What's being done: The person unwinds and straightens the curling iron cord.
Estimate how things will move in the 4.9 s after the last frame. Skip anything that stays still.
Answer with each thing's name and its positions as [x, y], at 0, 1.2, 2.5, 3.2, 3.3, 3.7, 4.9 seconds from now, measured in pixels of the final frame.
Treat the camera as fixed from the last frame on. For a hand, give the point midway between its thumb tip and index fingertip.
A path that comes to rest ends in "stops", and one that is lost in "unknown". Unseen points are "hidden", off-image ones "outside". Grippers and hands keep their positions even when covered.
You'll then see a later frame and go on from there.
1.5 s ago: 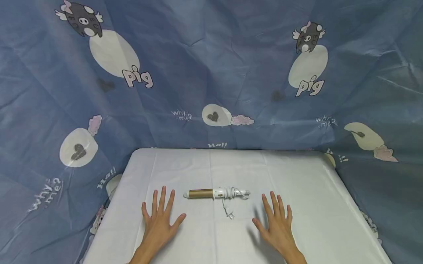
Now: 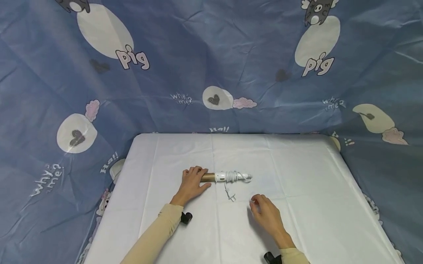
white and gold curling iron with cord: [219, 177] [220, 179] [217, 185] [217, 193] [217, 193] [218, 192] [215, 187]
left hand: [205, 177] [205, 180] [198, 190] [198, 196] [199, 196] [199, 196] [197, 190]
right hand: [246, 203] [223, 191] [230, 188] [229, 175] [230, 174] [233, 171] [235, 172]

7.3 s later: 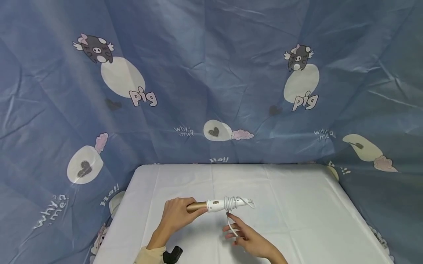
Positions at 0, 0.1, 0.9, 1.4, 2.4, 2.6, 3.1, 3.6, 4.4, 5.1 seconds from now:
white and gold curling iron with cord: [215, 205] [215, 205] [216, 211] [217, 219] [215, 213] [215, 211] [209, 207] [210, 203] [210, 206] [209, 208]
left hand: [198, 210] [198, 210] [198, 216] [197, 223] [197, 219] [197, 217] [192, 214] stops
right hand: [226, 225] [226, 222] [234, 204] [238, 201] [230, 202] [229, 204] [225, 215] [227, 222] [222, 226] [221, 223]

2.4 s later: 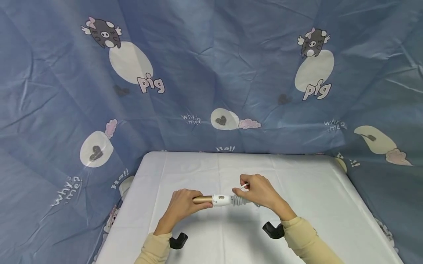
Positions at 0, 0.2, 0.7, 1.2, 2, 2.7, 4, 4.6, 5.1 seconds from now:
white and gold curling iron with cord: [221, 200] [221, 199] [215, 194] [216, 191] [216, 193] [214, 195] [215, 198] [216, 201] [217, 201]
left hand: [203, 205] [203, 204] [198, 201] [199, 197] [198, 198] [198, 199] [199, 201] [200, 204] [200, 205]
right hand: [236, 190] [235, 192] [231, 203] [232, 209] [227, 213] [227, 210] [235, 193] [236, 186] [237, 183]

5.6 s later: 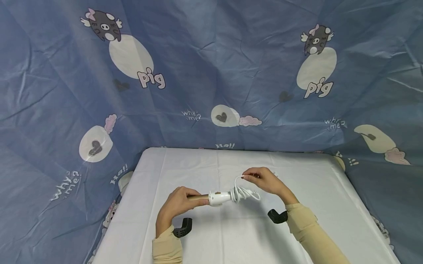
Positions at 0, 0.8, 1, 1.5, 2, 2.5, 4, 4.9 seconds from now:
white and gold curling iron with cord: [217, 198] [218, 194] [218, 194] [217, 191] [217, 189] [216, 188] [221, 202] [220, 201]
right hand: [238, 178] [244, 184] [245, 188] [242, 199] [240, 202] [237, 202] [243, 184] [244, 186]

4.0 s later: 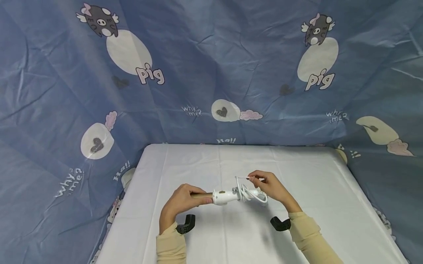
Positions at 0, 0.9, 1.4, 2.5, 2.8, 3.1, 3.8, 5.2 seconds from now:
white and gold curling iron with cord: [222, 197] [221, 196] [220, 191] [218, 185] [222, 190] [223, 193] [225, 198] [220, 184]
left hand: [205, 198] [204, 197] [203, 194] [203, 189] [206, 193] [206, 195] [208, 199] [204, 188]
right hand: [244, 179] [244, 180] [246, 191] [243, 214] [243, 208] [244, 205] [249, 182] [250, 202]

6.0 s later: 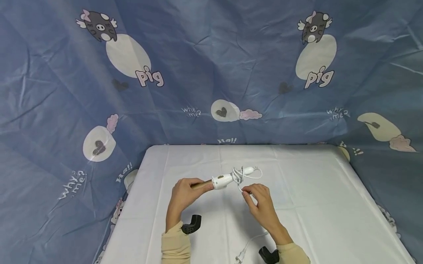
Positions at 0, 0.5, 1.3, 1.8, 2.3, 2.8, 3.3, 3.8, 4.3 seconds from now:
white and gold curling iron with cord: [221, 181] [221, 184] [223, 191] [226, 194] [228, 196] [227, 194] [225, 193] [224, 192] [223, 189]
left hand: [205, 186] [205, 188] [206, 194] [208, 195] [210, 197] [210, 197] [208, 196] [208, 195] [207, 192]
right hand: [237, 192] [234, 194] [237, 187] [238, 179] [239, 173] [240, 169] [242, 170] [242, 177] [243, 184]

